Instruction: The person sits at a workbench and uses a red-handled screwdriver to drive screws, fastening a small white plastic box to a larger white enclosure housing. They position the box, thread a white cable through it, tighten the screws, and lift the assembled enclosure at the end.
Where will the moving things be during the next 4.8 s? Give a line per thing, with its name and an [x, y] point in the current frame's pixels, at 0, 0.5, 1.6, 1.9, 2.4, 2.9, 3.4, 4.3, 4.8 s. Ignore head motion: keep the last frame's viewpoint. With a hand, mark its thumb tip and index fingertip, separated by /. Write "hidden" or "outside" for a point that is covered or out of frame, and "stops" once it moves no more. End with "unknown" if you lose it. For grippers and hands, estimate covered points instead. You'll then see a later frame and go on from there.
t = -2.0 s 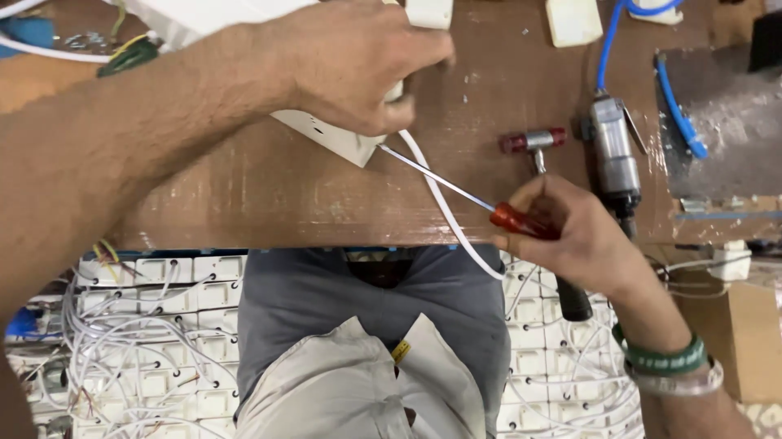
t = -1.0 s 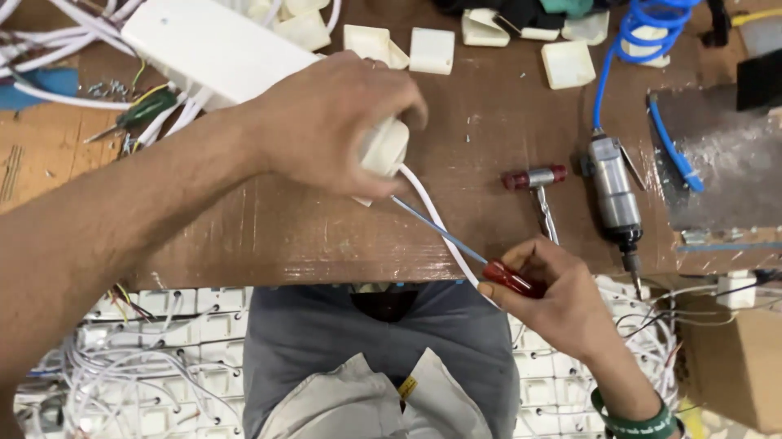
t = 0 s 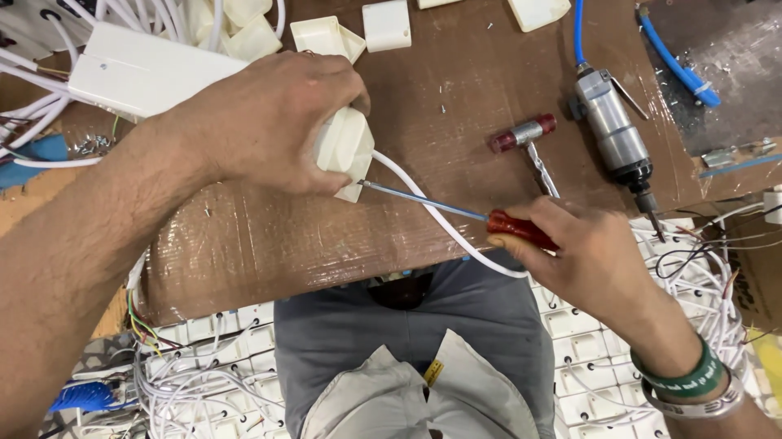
red-handled screwdriver: [464, 213] [463, 220] [457, 226] [455, 227] [463, 222] [459, 220] [480, 215] [471, 212] [463, 204]
white enclosure with small box and cable: [222, 107] [220, 105] [241, 127] [243, 130] [248, 121] [236, 106] [250, 110] [261, 100] [244, 126]
left hand: [327, 183]/[350, 110] [327, 185]/[348, 110] [274, 40]/[242, 37] [272, 43]/[244, 61] [279, 35]/[245, 43] [277, 39]/[250, 40] [242, 35]/[230, 54] [323, 168]/[351, 95] [323, 179]/[334, 119]
right hand: [501, 242]/[513, 220] [499, 246]/[511, 231] [480, 256]/[490, 234] [485, 265]/[491, 248] [496, 265]/[503, 239] [490, 255]/[498, 246] [506, 237]/[513, 212] [496, 241]/[502, 217] [496, 228]/[496, 213]

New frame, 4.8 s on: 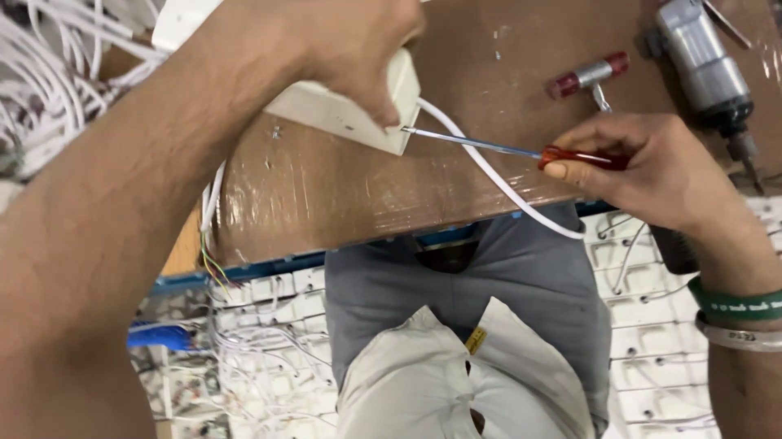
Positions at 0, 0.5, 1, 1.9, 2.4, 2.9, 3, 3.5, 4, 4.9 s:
red-handled screwdriver: [518, 151] [525, 138] [531, 137] [559, 216] [558, 204] [577, 187] [602, 175] [439, 89] [506, 140] [520, 208]
white enclosure with small box and cable: [299, 73] [316, 120] [303, 124] [328, 86] [299, 90] [323, 96] [338, 87] [327, 86] [363, 114] [341, 110]
left hand: [374, 127]/[385, 65] [375, 136]/[397, 71] [376, 157]/[392, 71] [410, 99]/[449, 43] [430, 86]/[428, 27] [344, 85]/outside [277, 10]/outside [265, 46]/[267, 45] [325, 59]/[289, 28] [454, 92]/[468, 84]
right hand: [554, 175]/[555, 161] [571, 156]/[564, 131] [575, 158]/[566, 127] [600, 264]/[603, 236] [600, 251]/[599, 226] [621, 232]/[616, 213] [624, 226]/[614, 211] [432, 143]/[431, 135] [491, 202]/[482, 187] [514, 272]/[509, 262]

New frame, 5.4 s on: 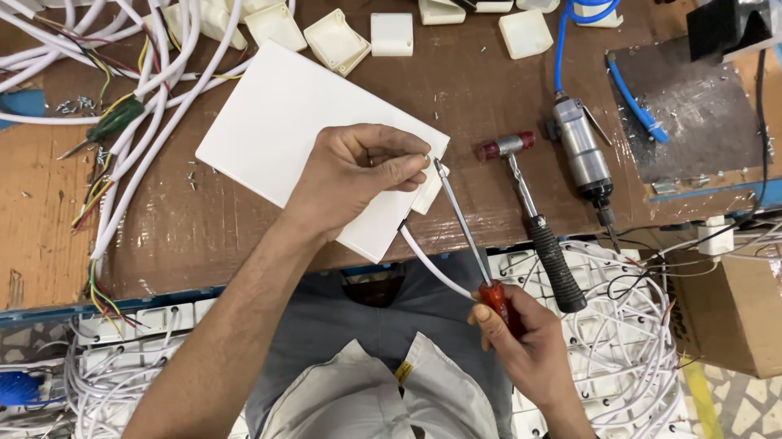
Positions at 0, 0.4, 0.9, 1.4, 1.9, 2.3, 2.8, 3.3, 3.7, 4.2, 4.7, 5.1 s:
red-handled screwdriver: [474, 250] [471, 254] [470, 268] [490, 275] [504, 275] [504, 290] [511, 275] [510, 268] [506, 267] [505, 273] [489, 296] [489, 305]
white enclosure with small box and cable: [320, 149] [320, 149] [320, 149] [320, 149] [322, 162] [319, 162] [323, 163] [324, 165] [322, 165] [328, 161] [314, 172] [319, 175]
left hand: [418, 168]/[422, 151] [412, 174]/[424, 163] [398, 189]/[413, 189] [400, 209]/[415, 173] [411, 215]/[449, 144] [404, 222]/[452, 140] [404, 225]/[453, 143] [403, 227]/[453, 144] [403, 228]/[451, 146] [415, 190]/[420, 107] [291, 86]/[247, 58] [303, 93]/[260, 59]
right hand: [476, 314]/[474, 299] [475, 316]/[479, 300] [479, 322]/[481, 310] [480, 320]/[491, 300] [505, 325]/[514, 300] [533, 335]/[537, 304] [544, 316]/[544, 291] [539, 303]/[536, 277] [534, 304]/[531, 276] [528, 299]/[536, 280] [514, 343]/[527, 301] [516, 315]/[506, 341]

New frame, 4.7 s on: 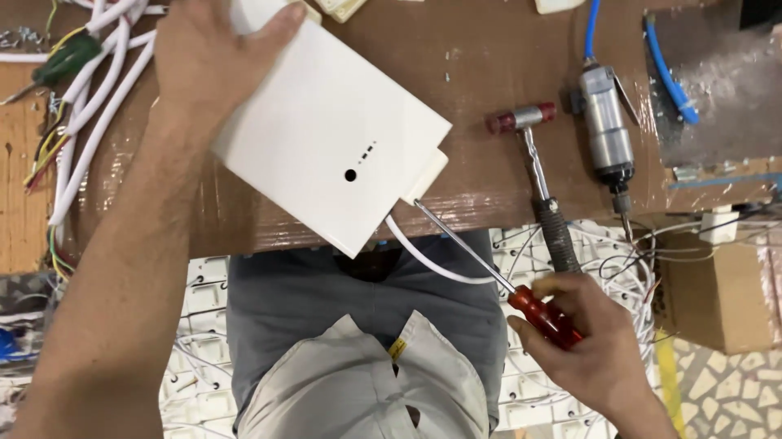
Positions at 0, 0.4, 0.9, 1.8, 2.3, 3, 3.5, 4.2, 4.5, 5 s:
red-handled screwdriver: [499, 278] [497, 288] [507, 279] [512, 240] [507, 240] [507, 218] [504, 228] [501, 238] stops
white enclosure with small box and cable: [315, 124] [321, 130] [336, 138] [341, 143] [336, 148] [316, 139] [318, 142] [323, 142] [325, 145] [322, 150]
left hand: [292, 14]/outside [307, 25]/outside [364, 80]/outside [421, 195]/[453, 111] [420, 201]/[454, 116] [434, 204]/[425, 199] [423, 208]/[449, 124] [434, 211]/[452, 150] [433, 217]/[457, 137] [435, 135]/[423, 117]
right hand: [520, 329]/[539, 288] [526, 301]/[511, 326] [540, 302]/[524, 304] [536, 269]/[533, 253] [533, 262]/[532, 271] [575, 247]/[577, 223] [562, 251]/[551, 272] [534, 265]/[544, 244] [530, 256]/[520, 284] [529, 272]/[531, 259]

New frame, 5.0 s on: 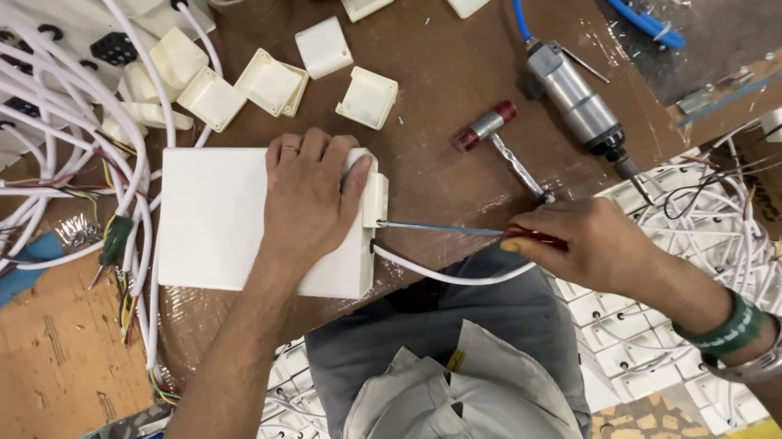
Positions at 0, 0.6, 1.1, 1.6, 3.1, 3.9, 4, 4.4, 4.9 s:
red-handled screwdriver: [479, 230] [479, 235] [477, 232] [480, 217] [462, 262] [469, 275] [464, 267] [473, 273] [469, 272]
red-headed mallet with black grip: [541, 195] [541, 195] [508, 75] stops
left hand: [366, 161]/[351, 149] [456, 173]/[474, 141] [464, 30]/[476, 39] [193, 116]/[150, 114] [195, 141]/[176, 164] [198, 139]/[174, 164] [198, 141]/[174, 164] [201, 137]/[178, 163] [202, 137]/[178, 155]
right hand: [515, 249]/[516, 234] [494, 261]/[500, 236] [530, 266]/[499, 229] [516, 233]/[505, 208] [491, 280]/[501, 261] [495, 268]/[501, 295] [499, 303]/[503, 285] [498, 261]/[506, 289] [493, 288]/[495, 309]

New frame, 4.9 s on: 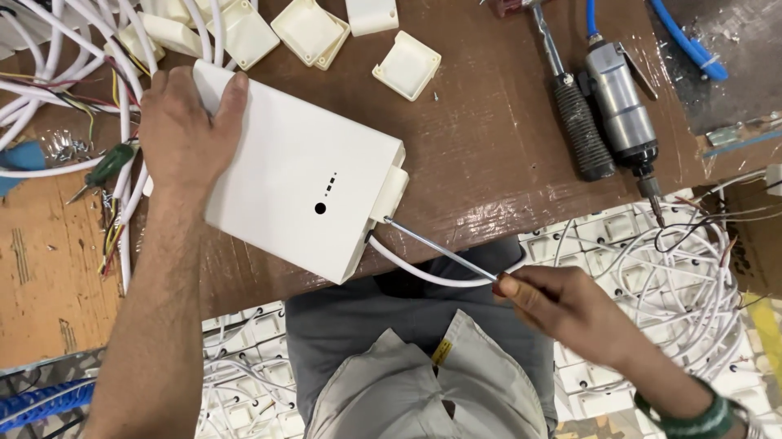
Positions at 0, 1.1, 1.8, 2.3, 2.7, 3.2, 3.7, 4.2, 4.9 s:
red-handled screwdriver: [481, 272] [499, 239] [497, 308] [497, 294] [496, 291] [505, 285] [512, 229] [465, 212] [476, 213]
white enclosure with small box and cable: [291, 176] [283, 179] [325, 214] [328, 195] [320, 202] [276, 224] [213, 156] [83, 161] [49, 186]
left hand: [236, 79]/[204, 93] [222, 89]/[199, 90] [284, 110]/[253, 95] [299, 85]/[251, 66] [294, 87]/[248, 86] [233, 65]/[208, 69] [100, 6]/[109, 57] [312, 109]/[290, 126] [278, 104]/[273, 129]
right hand: [505, 292]/[500, 313] [520, 266]/[521, 251] [515, 341]/[521, 319] [527, 302]/[508, 333] [517, 315]/[511, 319] [516, 319]/[523, 305] [533, 272]/[550, 239] [501, 241]/[503, 207] [500, 258]/[509, 224]

